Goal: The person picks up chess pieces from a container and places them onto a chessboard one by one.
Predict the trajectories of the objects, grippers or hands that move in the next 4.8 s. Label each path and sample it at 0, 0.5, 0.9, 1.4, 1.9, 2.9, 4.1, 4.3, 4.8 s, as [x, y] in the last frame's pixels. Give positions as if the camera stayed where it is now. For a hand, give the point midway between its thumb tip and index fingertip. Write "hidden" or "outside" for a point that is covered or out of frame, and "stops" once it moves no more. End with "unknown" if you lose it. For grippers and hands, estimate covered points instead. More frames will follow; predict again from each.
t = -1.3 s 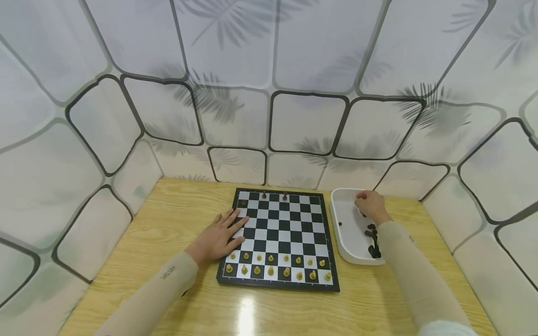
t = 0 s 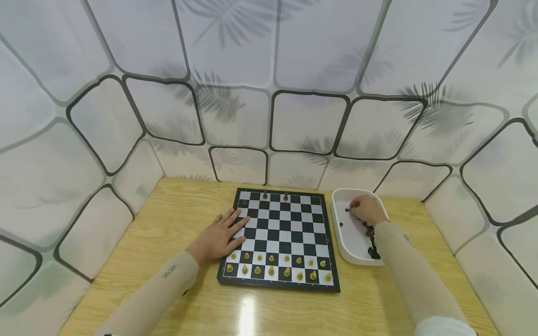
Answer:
dark brown chess rook: [348, 210] [347, 204] [347, 196] [336, 187] [327, 185] [319, 187] [316, 196] stops
right hand: [350, 209] [350, 204] [347, 196] [336, 188] [326, 186] [318, 189] [316, 197] stops

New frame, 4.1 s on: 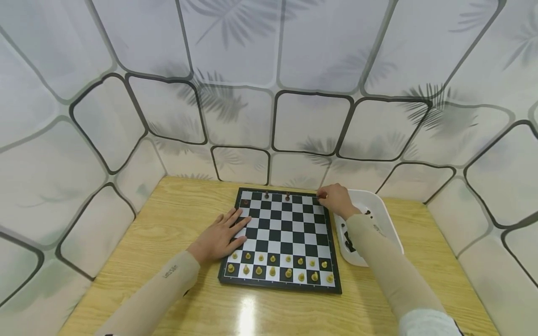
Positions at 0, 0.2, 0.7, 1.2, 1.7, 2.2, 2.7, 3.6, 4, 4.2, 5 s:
right hand: [318, 198] [318, 198] [317, 199] [323, 192] [346, 191] [361, 202] [365, 212] [363, 218] [360, 221] stops

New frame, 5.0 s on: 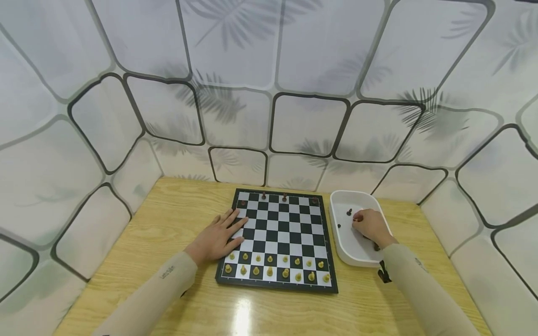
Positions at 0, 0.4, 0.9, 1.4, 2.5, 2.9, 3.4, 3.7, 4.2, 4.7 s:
dark brown chess pawn: [356, 220] [355, 220] [352, 208] [343, 200] [297, 191] [278, 193] [261, 197] [256, 199] stops
right hand: [353, 221] [353, 222] [348, 209] [339, 199] [294, 191] [275, 194] [259, 199] [255, 199] stops

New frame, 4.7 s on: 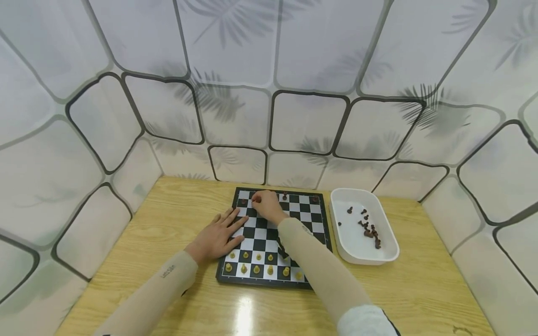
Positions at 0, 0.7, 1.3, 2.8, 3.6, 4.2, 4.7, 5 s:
right hand: [252, 201] [252, 201] [260, 196] [346, 209] [363, 222] [364, 230] [357, 229] [355, 228]

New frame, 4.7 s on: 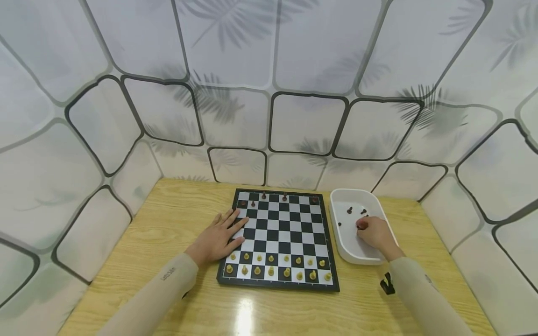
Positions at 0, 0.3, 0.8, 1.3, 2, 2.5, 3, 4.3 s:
dark brown chess pawn: [359, 227] [357, 226] [356, 222] [351, 216] [335, 206] [315, 198] [292, 195] [265, 200]
right hand: [357, 229] [355, 228] [354, 224] [349, 217] [333, 204] [315, 198] [293, 196] [264, 200]

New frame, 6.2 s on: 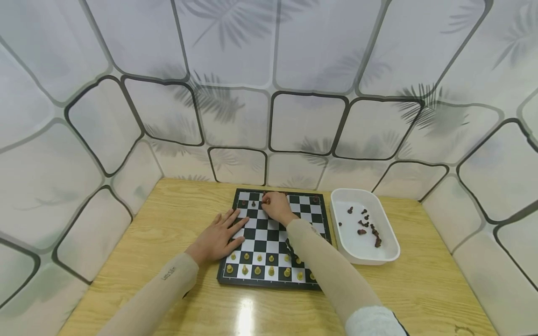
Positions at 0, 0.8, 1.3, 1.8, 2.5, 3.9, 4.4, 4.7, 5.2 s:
right hand: [262, 203] [281, 194] [326, 197] [352, 205] [359, 218] [359, 219] [358, 219] stops

